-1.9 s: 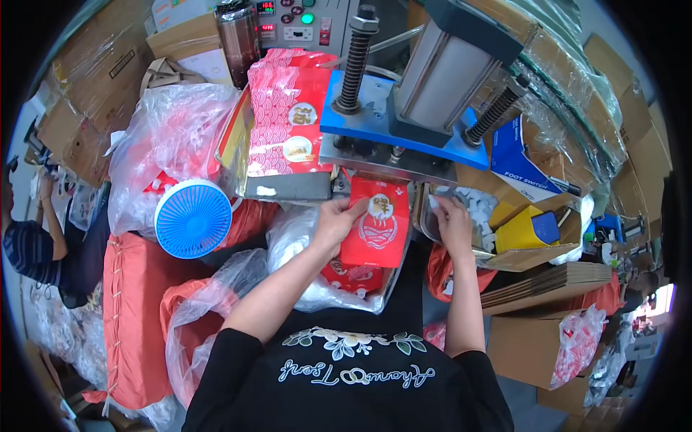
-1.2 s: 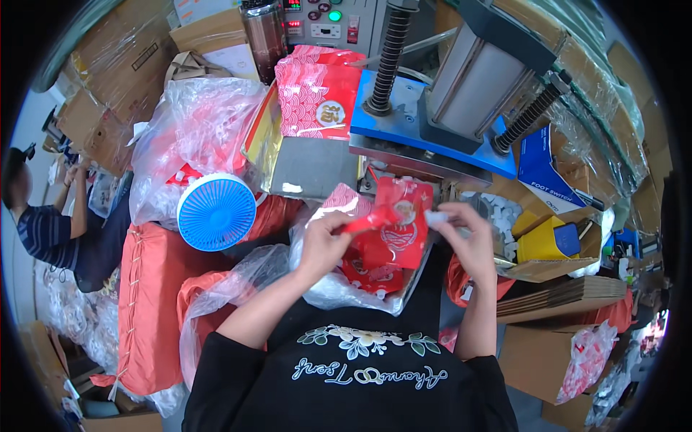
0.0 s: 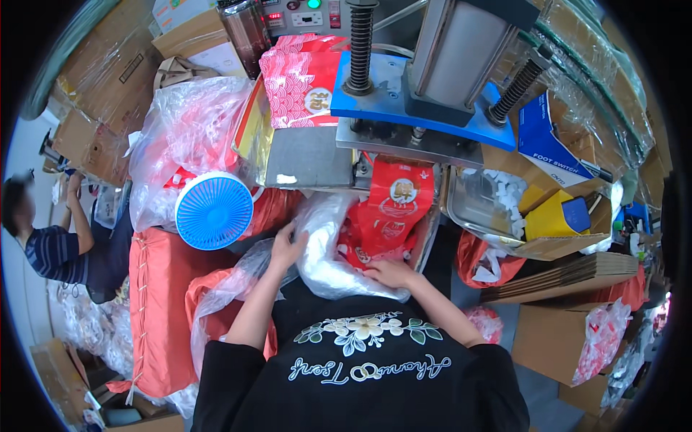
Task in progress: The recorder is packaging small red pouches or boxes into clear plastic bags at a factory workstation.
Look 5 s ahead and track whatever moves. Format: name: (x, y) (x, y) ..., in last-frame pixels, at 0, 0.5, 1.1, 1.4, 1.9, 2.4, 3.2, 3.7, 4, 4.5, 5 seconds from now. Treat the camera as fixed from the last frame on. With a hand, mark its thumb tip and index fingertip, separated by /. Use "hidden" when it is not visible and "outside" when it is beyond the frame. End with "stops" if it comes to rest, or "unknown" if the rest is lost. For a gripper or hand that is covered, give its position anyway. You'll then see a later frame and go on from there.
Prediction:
clear plastic bag of red pouches: (362, 246) (369, 245) (364, 252) (370, 256) (372, 249) (381, 252) (366, 247) (371, 249) (371, 246) stops
left hand: (303, 231)/(298, 224) (307, 223)/(301, 219) (303, 254)/(302, 248) (279, 266)/(282, 278) (255, 226)/(267, 222) (333, 223)/(338, 220) (359, 227)/(354, 252) (367, 224)/(374, 242) (371, 267)/(381, 263) (362, 238)/(364, 233) (380, 254)/(382, 243)
right hand: (366, 273)/(367, 268) (425, 224)/(434, 218) (412, 299)/(407, 294) (452, 286)/(454, 278) (468, 288)/(461, 289) (464, 270)/(458, 264) (413, 236)/(414, 232) (392, 251)/(393, 248) (383, 246)/(381, 233) (388, 244)/(384, 239) (387, 252)/(384, 248)

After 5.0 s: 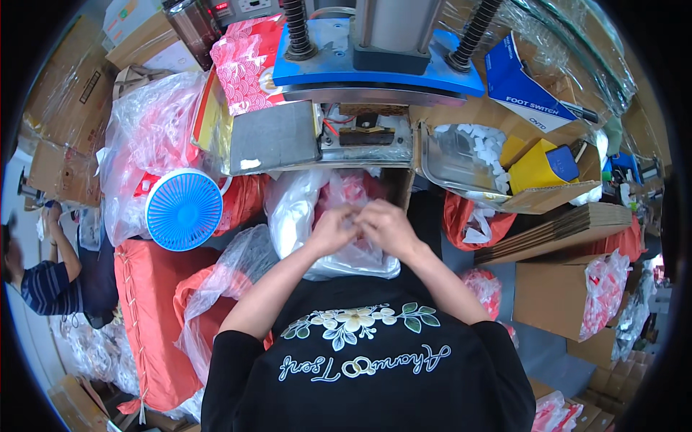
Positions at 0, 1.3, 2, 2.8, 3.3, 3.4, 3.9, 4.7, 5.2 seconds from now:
clear plastic bag of red pouches: (353, 219) (358, 213) (356, 218) (381, 249) (541, 336) (554, 348) (460, 334) stops
clear plastic liner bag: hidden hidden hidden hidden (363, 272) (363, 272) (363, 272) (302, 246) (282, 254)
left hand: (358, 226)/(358, 215) (338, 228)/(330, 228) (330, 167)/(329, 162) (335, 186)/(337, 181) (351, 189)/(354, 189) (322, 193)/(323, 191) (249, 221)/(253, 226) (275, 241)/(275, 239) (263, 242)/(259, 242)
right hand: (364, 223)/(361, 220) (355, 207)/(353, 207) (373, 271)/(367, 276) (364, 326)/(356, 323) (576, 398)/(568, 384) (598, 360)/(586, 358) (461, 264)/(466, 251) (347, 276)/(344, 259) (350, 268)/(346, 253)

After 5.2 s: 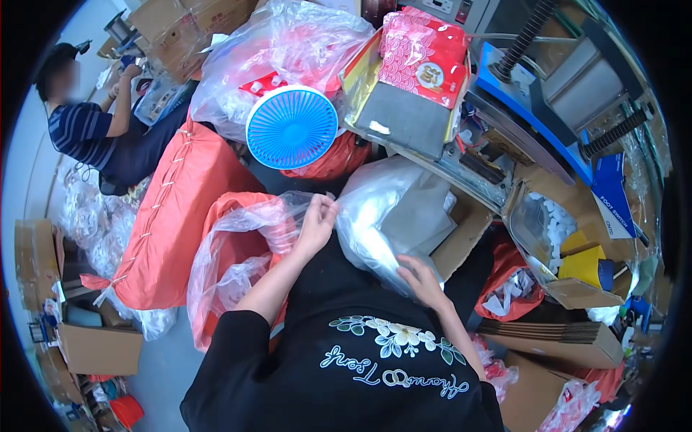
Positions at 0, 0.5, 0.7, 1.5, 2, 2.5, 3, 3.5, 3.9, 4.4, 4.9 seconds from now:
clear plastic liner bag: (373, 221) (363, 226) (365, 226) (410, 234) (426, 240) (406, 235) (409, 232) (414, 238) (406, 259) (411, 245) (418, 224)
left hand: (334, 204)/(329, 202) (320, 209)/(324, 210) (329, 233)/(341, 234) (362, 253)/(351, 254) (366, 245)/(369, 253) (306, 204)/(309, 201) (347, 186)/(344, 191) unknown
right hand: (398, 271)/(399, 257) (380, 269)/(383, 250) (384, 261)/(388, 242) (501, 277)/(498, 266) (439, 300)/(447, 283) (427, 324)/(427, 312) (479, 244)/(474, 244) (489, 233)/(482, 239) (490, 256)/(489, 252) (480, 250)/(483, 245) (420, 249)/(420, 234)

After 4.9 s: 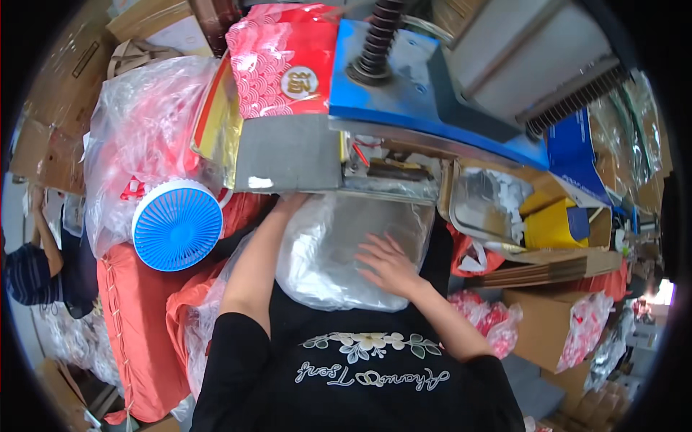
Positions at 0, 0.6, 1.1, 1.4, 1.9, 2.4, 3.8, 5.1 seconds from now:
clear plastic liner bag: (351, 251) (355, 254) (355, 272) stops
stack of red printed pouches: (283, 63) (283, 63) (287, 63) (282, 65) (279, 66) (278, 79) stops
red printed pouch: (283, 84) (283, 84) (292, 98) (294, 143) (294, 153) (322, 166) (399, 208) (399, 208)
red printed pouch: hidden hidden hidden hidden hidden (292, 132) (290, 141) (396, 220)
right hand: (368, 265)/(362, 250) (360, 268)/(358, 255) (364, 284)/(360, 275) (381, 287)/(375, 275) (481, 202)/(491, 191) (475, 193)/(482, 183) (474, 210)/(473, 200) (476, 183)/(481, 171)

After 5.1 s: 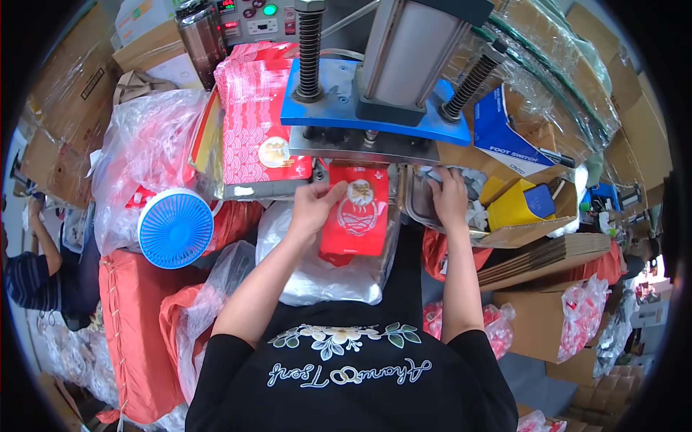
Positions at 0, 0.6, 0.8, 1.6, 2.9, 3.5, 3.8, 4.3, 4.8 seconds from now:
red printed pouch: (266, 156) (304, 209) (350, 242) (361, 209) (361, 209) hidden hidden hidden hidden
red printed pouch: hidden (266, 156) (266, 156) (266, 156) (353, 209) (360, 209) hidden hidden hidden
red printed pouch: hidden hidden hidden hidden (267, 157) (305, 214) (356, 238) (360, 221) (352, 207)
small white plastic spout: hidden (381, 203) (366, 226) hidden hidden hidden hidden hidden hidden
small white plastic spout: hidden hidden hidden hidden (435, 202) (376, 209) (371, 212) (371, 174) hidden
left hand: (338, 182)/(337, 182) (308, 225)/(307, 220) (336, 246)/(335, 242) (308, 181)/(294, 161) (340, 183)/(335, 184) (320, 229)/(316, 226) (348, 241)/(346, 238) (357, 208)/(356, 214) (326, 179)/(319, 170)
right hand: (435, 180)/(438, 168) (387, 206)/(388, 197) (366, 228)/(364, 217) (435, 181)/(443, 175) (437, 204)/(442, 196) (380, 214)/(380, 199) (374, 220)/(373, 206) (413, 191)/(415, 174) (440, 179)/(454, 164)

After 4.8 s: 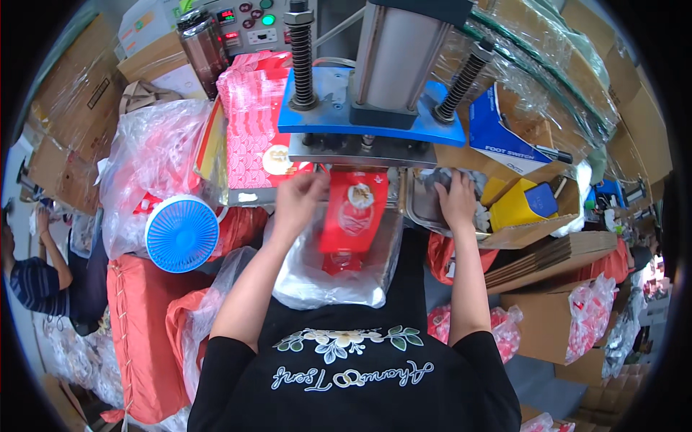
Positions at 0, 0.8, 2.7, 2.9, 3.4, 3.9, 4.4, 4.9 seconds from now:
red printed pouch: (268, 163) (311, 201) hidden hidden hidden hidden hidden hidden
red printed pouch: hidden (270, 162) (351, 248) (354, 239) (356, 215) stops
red printed pouch: hidden hidden (270, 163) (270, 163) (270, 163) (299, 201) (353, 230) (358, 207)
small white plastic spout: hidden hidden (369, 230) (372, 208) hidden hidden hidden hidden
small white plastic spout: hidden hidden hidden hidden hidden (417, 199) (361, 182) hidden
left hand: (328, 184)/(320, 176) (307, 218)/(307, 210) (336, 249)/(336, 246) (342, 239)/(343, 241) (345, 195)/(347, 196) (293, 218)/(292, 214) (348, 223)/(348, 228) (333, 181)/(321, 172)
right hand: (441, 183)/(454, 167) (447, 201)/(459, 190) (371, 233)/(364, 220) (377, 219)/(372, 198) (445, 214)/(451, 210) (415, 203)/(421, 190) (393, 196)/(398, 178) (431, 193)/(440, 178)

